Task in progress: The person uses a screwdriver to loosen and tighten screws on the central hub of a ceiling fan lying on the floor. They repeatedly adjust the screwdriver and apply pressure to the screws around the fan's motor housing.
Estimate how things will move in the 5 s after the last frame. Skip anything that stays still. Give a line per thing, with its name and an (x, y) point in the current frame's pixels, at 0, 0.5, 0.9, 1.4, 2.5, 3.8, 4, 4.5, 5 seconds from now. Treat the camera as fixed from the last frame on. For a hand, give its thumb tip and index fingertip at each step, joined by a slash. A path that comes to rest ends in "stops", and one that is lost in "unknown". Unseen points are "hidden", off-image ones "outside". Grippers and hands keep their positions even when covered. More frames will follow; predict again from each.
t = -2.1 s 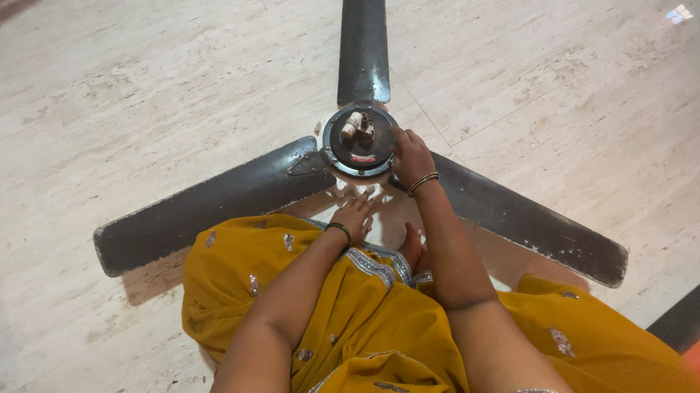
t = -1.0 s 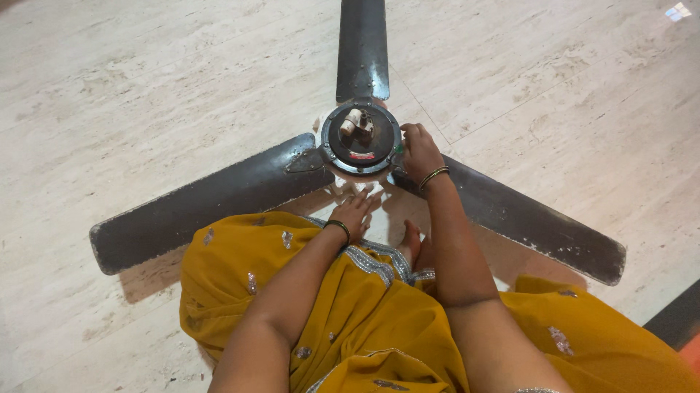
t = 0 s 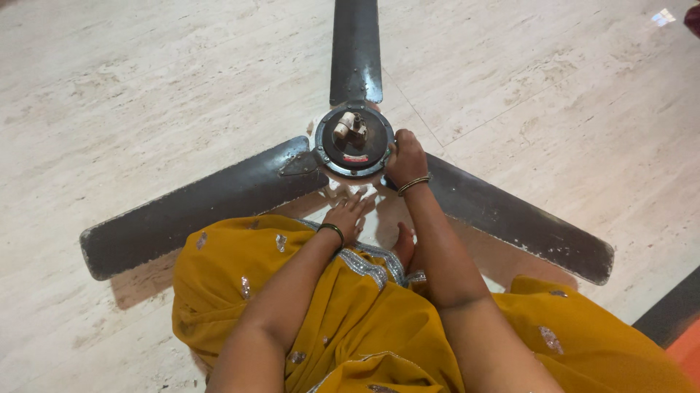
green-handled screwdriver: hidden hidden hidden hidden (419, 152) (408, 152) (405, 150) stops
left hand: (360, 229)/(366, 198) (361, 231)/(367, 199) (359, 228)/(365, 200) (363, 226)/(366, 200) (360, 231)/(364, 200) (362, 226)/(365, 196) (361, 226)/(365, 197) (361, 223)/(362, 196) (357, 214)/(357, 185)
right hand: (392, 147)/(396, 140) (394, 152)/(390, 141) (391, 154)/(387, 141) (389, 159)/(385, 144) (425, 145)/(434, 136) (408, 149)/(415, 137) (408, 149)/(414, 137) stops

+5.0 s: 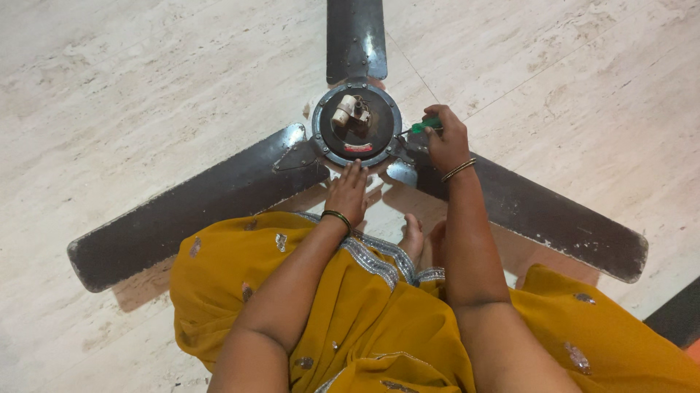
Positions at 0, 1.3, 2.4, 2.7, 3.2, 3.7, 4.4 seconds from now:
green-handled screwdriver: (420, 128) (414, 126) (422, 129) (420, 127) (403, 124) (408, 124) (415, 124)
right hand: (428, 128)/(429, 110) (427, 127)/(424, 115) (432, 127)/(433, 119) (429, 127)/(431, 119) (409, 121)/(407, 116) (405, 125)/(404, 115) (423, 119)/(423, 114)

